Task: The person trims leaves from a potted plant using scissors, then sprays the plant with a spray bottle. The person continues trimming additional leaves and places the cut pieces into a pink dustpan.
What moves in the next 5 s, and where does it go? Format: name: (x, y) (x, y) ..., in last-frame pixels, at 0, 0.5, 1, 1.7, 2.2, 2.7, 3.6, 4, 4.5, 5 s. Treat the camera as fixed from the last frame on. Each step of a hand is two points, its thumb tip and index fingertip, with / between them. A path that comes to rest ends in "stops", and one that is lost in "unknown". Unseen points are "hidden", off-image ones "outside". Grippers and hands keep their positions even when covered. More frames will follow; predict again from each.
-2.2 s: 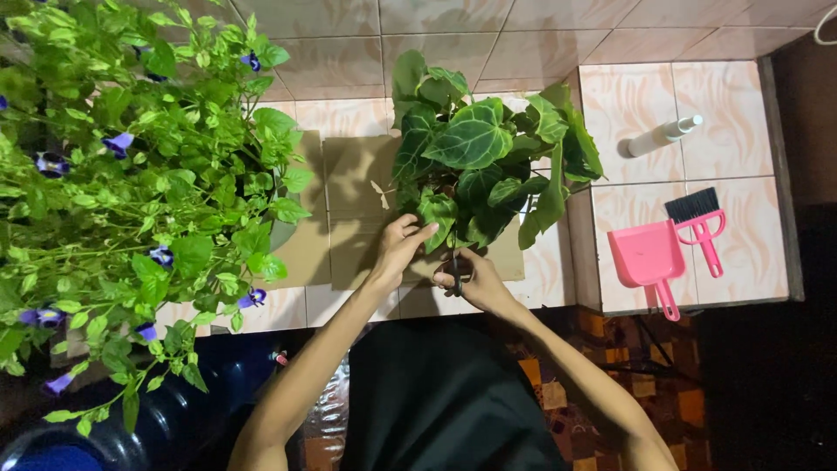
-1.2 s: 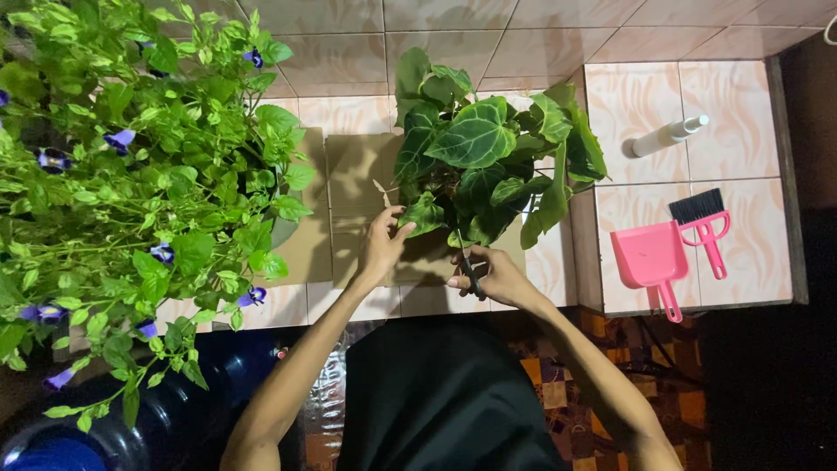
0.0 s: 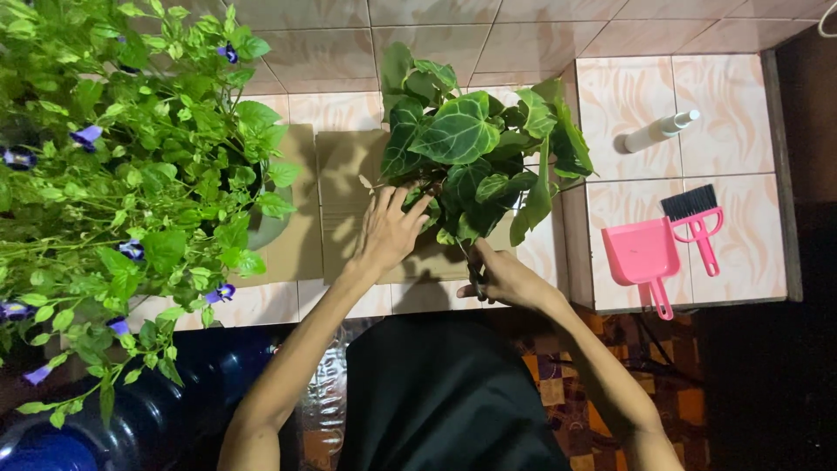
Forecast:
left hand: (425, 215)/(426, 201) (425, 224)/(428, 207) (420, 217)/(428, 193) (440, 247)/(439, 248) (442, 247)/(440, 245) (445, 247)/(443, 246) (441, 250)/(440, 248) (447, 244)/(444, 242) (443, 239)/(439, 235) (438, 242)/(435, 236)
right hand: (477, 282)/(476, 258) (484, 292)/(476, 267) (450, 284)/(467, 261) (459, 305)/(468, 277) (456, 294)/(463, 267) (449, 293)/(457, 267) (446, 289)/(454, 264) (450, 288)/(459, 262) (452, 280)/(460, 260) (455, 282)/(458, 259)

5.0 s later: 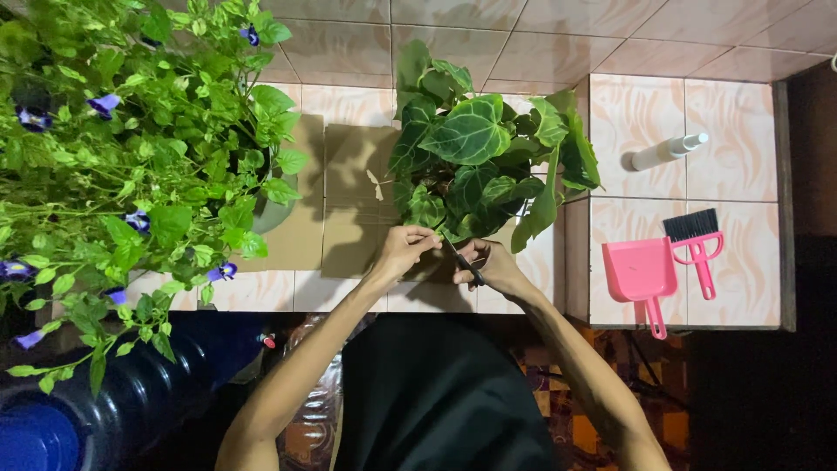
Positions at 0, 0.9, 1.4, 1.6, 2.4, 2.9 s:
black-handled scissors: (464, 264) (464, 265) (465, 262) (466, 262) (598, 287) (770, 262)
small green leaf piece: (442, 234) (439, 233) (438, 235) (438, 234) (485, 258) (584, 277)
left hand: (438, 241)/(435, 235) (431, 236)/(433, 232) (430, 237)/(433, 232) (430, 237)/(433, 232) (487, 260)/(488, 252) (597, 278)/(595, 275)
right hand: (451, 282)/(456, 259) (445, 279)/(452, 257) (450, 280)/(455, 256) (449, 281)/(455, 257) (591, 302)/(586, 266) (742, 277)/(772, 251)

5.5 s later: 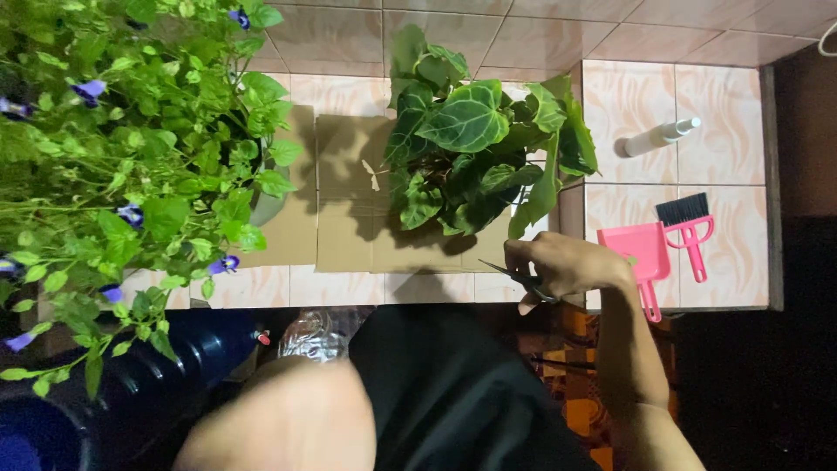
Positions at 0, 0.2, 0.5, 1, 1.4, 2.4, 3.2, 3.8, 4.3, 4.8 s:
black-handled scissors: (519, 277) (500, 276) (492, 273) (473, 257) (466, 255) (465, 261) (480, 269) (470, 262) stops
right hand: (524, 308)/(514, 270) (499, 307)/(496, 265) (490, 290)/(490, 255) (460, 276)/(465, 245) (453, 277)/(457, 248) (450, 283)/(452, 252) (473, 291)/(475, 261) (460, 278)/(466, 252) stops

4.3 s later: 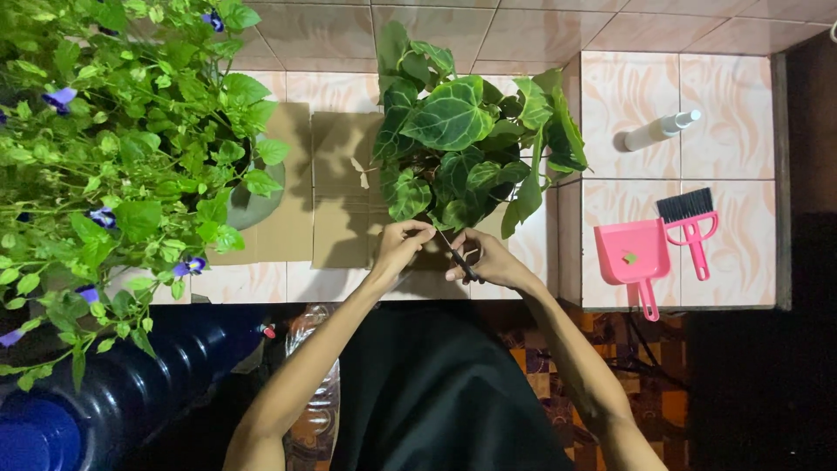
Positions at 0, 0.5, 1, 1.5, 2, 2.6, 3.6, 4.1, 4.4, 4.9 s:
black-handled scissors: (459, 259) (460, 259) (459, 256) (456, 255) (471, 267) (664, 253) (734, 267) (642, 291) (577, 287) (544, 273)
tiny leaf clipping: (434, 228) (433, 229) (433, 227) (432, 230) (429, 233) (528, 267) (642, 256) hidden hidden hidden
left hand: (434, 232)/(433, 227) (431, 233)/(430, 229) (429, 233)/(427, 229) (430, 233)/(427, 229) (428, 238)/(428, 235) (526, 268)/(524, 265) (643, 261)/(632, 264) (537, 267)/(538, 259) (477, 216)/(467, 204) (462, 216)/(459, 206)
right hand: (447, 279)/(452, 252) (448, 281)/(451, 252) (448, 279)/(451, 250) (446, 275)/(450, 250) (466, 294)/(467, 264) (640, 270)/(652, 241) (709, 283)/(720, 259) (627, 314)/(631, 283) (567, 314)/(561, 278) (537, 303)/(532, 269)

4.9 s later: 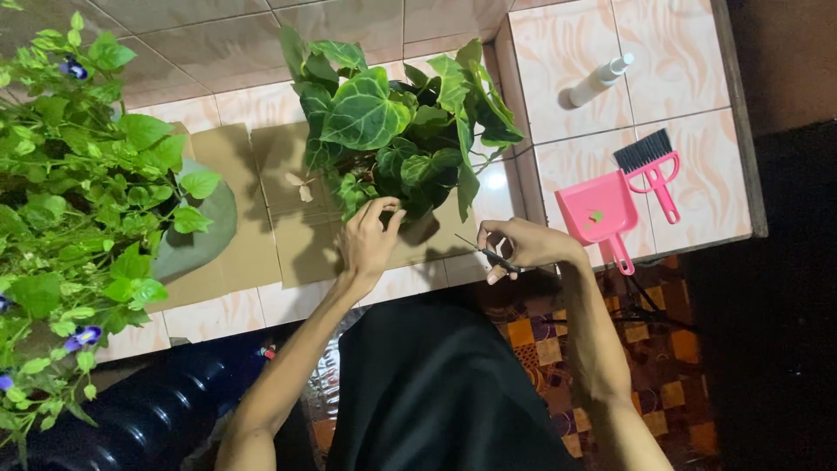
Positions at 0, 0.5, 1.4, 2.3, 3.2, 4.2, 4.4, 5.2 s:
black-handled scissors: (492, 256) (513, 262) (547, 166) (561, 154) stops
small white spray bottle: (599, 81) (599, 81) (599, 81) (599, 81) (599, 81) (477, 265) (488, 230) (417, 240)
left hand: (402, 213)/(396, 204) (387, 223)/(379, 212) (390, 245)/(383, 239) (376, 242)/(369, 234) (366, 247)/(360, 243) (292, 217)/(271, 211) (294, 216)/(276, 210) (292, 213)/(286, 208)
right hand: (490, 288)/(484, 253) (511, 292)/(500, 260) (538, 178)/(554, 168) (562, 166)/(564, 163) (573, 103)/(628, 81) (473, 225)/(455, 254) (504, 237)/(473, 221) (415, 207)/(416, 232)

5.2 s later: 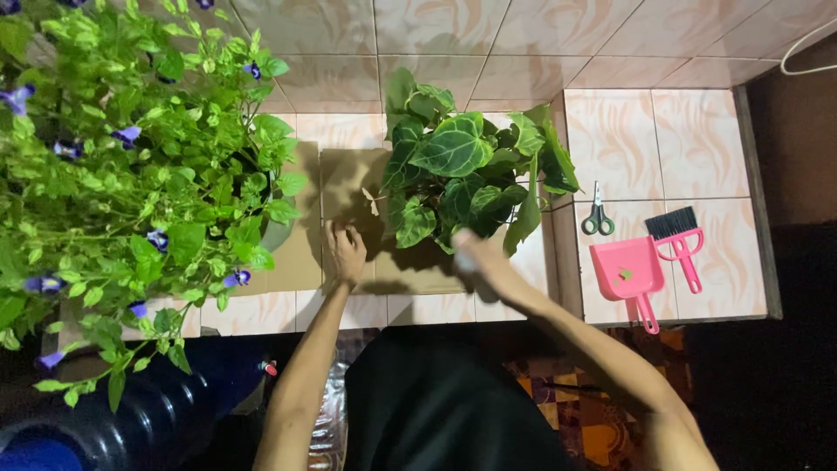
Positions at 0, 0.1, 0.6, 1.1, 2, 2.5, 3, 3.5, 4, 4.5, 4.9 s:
small white spray bottle: (471, 266) (475, 291) (483, 275) (489, 262) (541, 212) (476, 236) (464, 260) (472, 269) (524, 280) (563, 274) (607, 263)
right hand: (478, 234)/(474, 258) (448, 251)/(456, 289) (461, 258)/(480, 291) (479, 242)/(485, 274) (565, 169)/(520, 211) (474, 207)/(466, 246) (444, 248)/(454, 271) (453, 250)/(470, 287) (505, 259)/(514, 295) (551, 242)/(553, 274) (610, 225)/(593, 248)

